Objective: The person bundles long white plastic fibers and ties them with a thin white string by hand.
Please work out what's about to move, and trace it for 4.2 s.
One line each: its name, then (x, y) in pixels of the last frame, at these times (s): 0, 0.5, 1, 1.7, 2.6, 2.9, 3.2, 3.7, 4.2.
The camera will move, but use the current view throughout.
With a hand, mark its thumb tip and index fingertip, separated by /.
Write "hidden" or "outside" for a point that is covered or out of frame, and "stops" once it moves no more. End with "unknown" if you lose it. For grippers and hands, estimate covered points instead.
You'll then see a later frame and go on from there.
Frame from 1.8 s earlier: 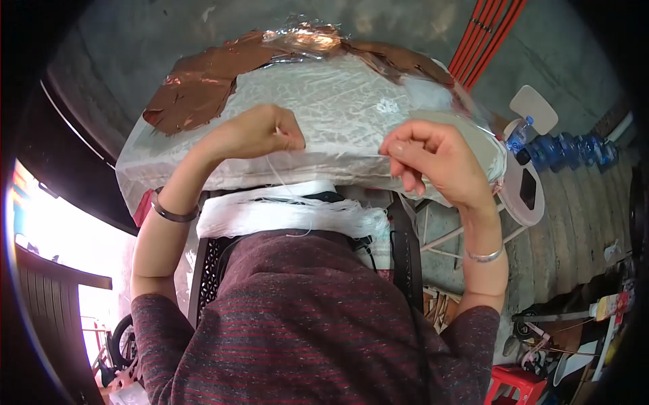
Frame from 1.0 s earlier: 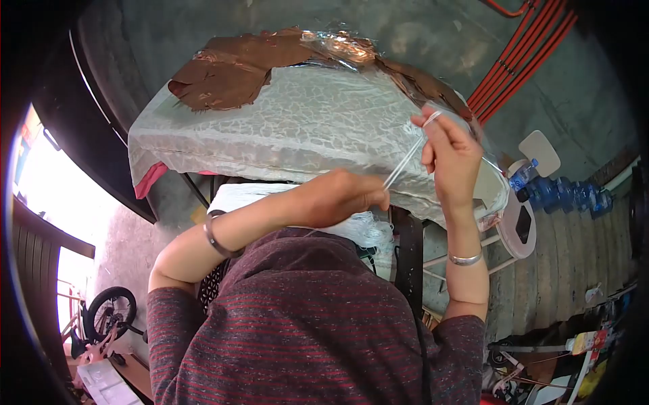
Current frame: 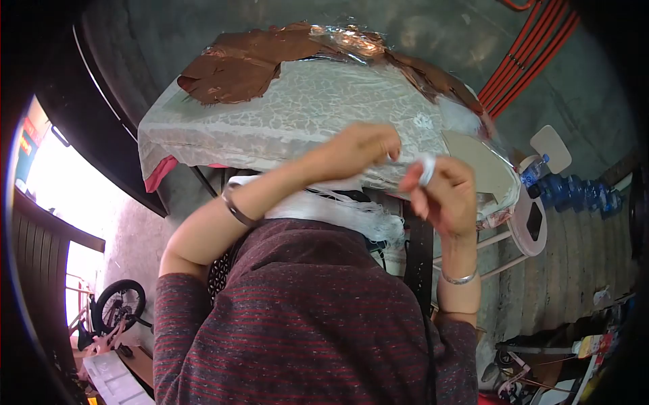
thin white string: (426, 169) (408, 162) (392, 157) (391, 175) (384, 164) (377, 176) (380, 174) (383, 185) (380, 178)
left hand: (399, 151)/(394, 160) (397, 167)/(394, 169) (385, 166)/(384, 166) (391, 166)/(387, 177) (381, 179)/(382, 174) (387, 186)/(388, 176) (387, 183)/(384, 180) (388, 193)/(379, 185) (388, 181)/(379, 193)
right hand: (414, 172)/(400, 168) (404, 170)/(394, 165) (395, 172)/(394, 151) (392, 183)/(389, 180) (396, 176)/(390, 163) (390, 191)/(384, 175) (387, 196)/(384, 177) (396, 192)/(401, 173) (394, 186)/(399, 179)

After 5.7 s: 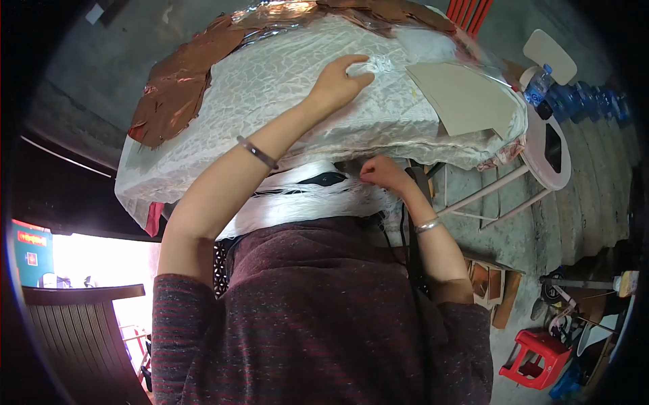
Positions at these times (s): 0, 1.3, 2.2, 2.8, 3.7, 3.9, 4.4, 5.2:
thin white string: hidden (374, 174) (380, 179) (377, 162) (485, 182) (504, 200) (540, 203) (532, 101)
large hank of white fibers: (304, 200) hidden (290, 198) (293, 193) (309, 188) (318, 188) (301, 193) (301, 193)
right hand: (364, 177)/(364, 176) (379, 169)/(379, 172) (381, 173)/(393, 182) (396, 161)/(397, 155) (562, 186)/(566, 180) (600, 221)/(601, 219) unknown

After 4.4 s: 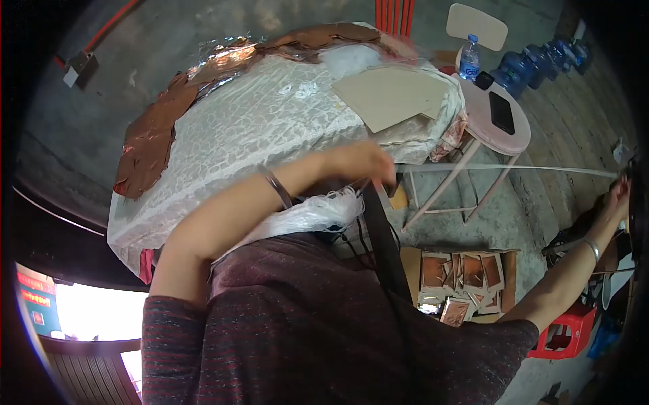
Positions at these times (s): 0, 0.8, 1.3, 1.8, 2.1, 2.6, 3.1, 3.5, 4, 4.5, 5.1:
thin white string: (497, 168) (329, 56) (185, 135) (209, 187) (249, 182) (244, 183) (255, 178) (264, 156) (266, 176) (264, 171) (271, 186)
left hand: (391, 177)/(392, 178) (316, 43)/(321, 48) (168, 156)/(196, 157) (176, 190)/(187, 198) (194, 235)/(201, 233) (241, 201)/(255, 197) (245, 174)/(252, 175) (267, 180)/(272, 184) (257, 180)/(265, 177) (261, 192)/(264, 172) (265, 193)/(263, 183)
right hand: (627, 180)/(627, 174) (320, 68)/(317, 84) (188, 88)/(190, 97) (246, 175)/(244, 198) (272, 123)/(252, 129) (243, 158)/(238, 165) (258, 171)/(251, 179) (264, 168)/(255, 165) (270, 181)/(262, 180) (273, 180)/(269, 182) (269, 196)/(267, 190)

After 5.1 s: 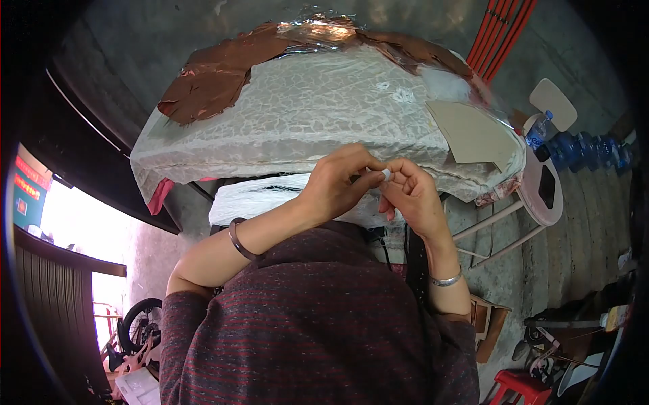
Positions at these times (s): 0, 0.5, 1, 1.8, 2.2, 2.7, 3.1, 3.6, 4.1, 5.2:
thin white string: (386, 174) (388, 168) (383, 174) (391, 160) (401, 154) (388, 90) stops
thin white string: hidden hidden hidden hidden hidden hidden hidden (384, 189) (399, 187) (423, 189)
large hank of white fibers: (279, 197) (279, 197) (279, 197) (279, 197) (279, 197) (279, 197) (279, 197) (310, 200) stops
left hand: (376, 178)/(381, 168) (380, 169)/(380, 165) (378, 170)/(386, 177) (391, 161)/(390, 159) (404, 148)/(406, 155) (393, 84)/(392, 85) (401, 130)/(405, 117) (362, 202)/(370, 183) (358, 200)/(364, 191) (359, 205)/(367, 193)
right hand: (381, 183)/(379, 176) (392, 175)/(392, 166) (396, 170)/(396, 164) (401, 165)/(402, 159) (419, 150)/(418, 145) (385, 192)/(382, 187) (386, 192)/(385, 189) (390, 188)/(389, 186) (411, 179)/(410, 182) (438, 180)/(436, 184)

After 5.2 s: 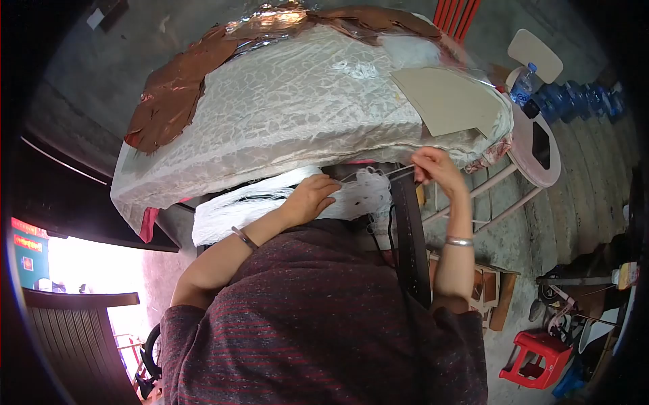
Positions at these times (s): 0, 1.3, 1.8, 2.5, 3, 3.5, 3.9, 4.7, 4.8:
thin white string: (400, 171) (415, 217) (414, 228) (554, 142) (211, 98) (174, 230) (219, 213) (279, 188) (270, 205)
large hank of white fibers: (287, 197) (303, 198) (301, 200) (248, 219) stops
left hand: (333, 200)/(339, 186) (335, 202)/(341, 189) (334, 203)/(340, 188) (485, 200)/(500, 111) (139, 164)/(162, 180) (157, 257)/(148, 245) (223, 231)/(232, 217) (273, 225)/(278, 220) (253, 202)/(260, 201)
right hand: (415, 159)/(414, 162) (447, 198)/(440, 201) (430, 244)/(429, 255) (616, 143)/(601, 134) outside (182, 201)/(180, 199) (219, 199)/(212, 192) (280, 188)/(270, 191) (284, 209)/(276, 215)

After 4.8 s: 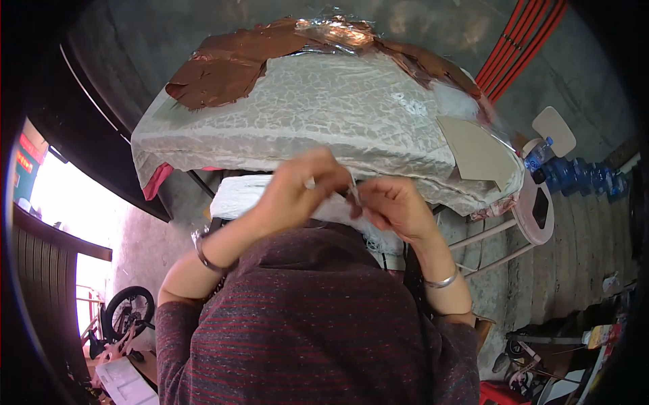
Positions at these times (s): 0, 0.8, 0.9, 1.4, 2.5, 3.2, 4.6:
thin white string: (354, 189) (388, 169) (376, 188) (410, 173) (385, 186) stops
left hand: (339, 182)/(346, 182) (364, 175)/(367, 180) (362, 158)/(364, 161) (387, 197)/(390, 197) (380, 187)/(380, 185) (385, 194)/(379, 195) (381, 187)/(384, 190)
right hand: (365, 196)/(355, 199) (400, 167)/(392, 162) (388, 192)/(379, 190) (407, 177)/(398, 171) (388, 194)/(380, 196) (395, 188)/(393, 182) (394, 185)/(395, 180)

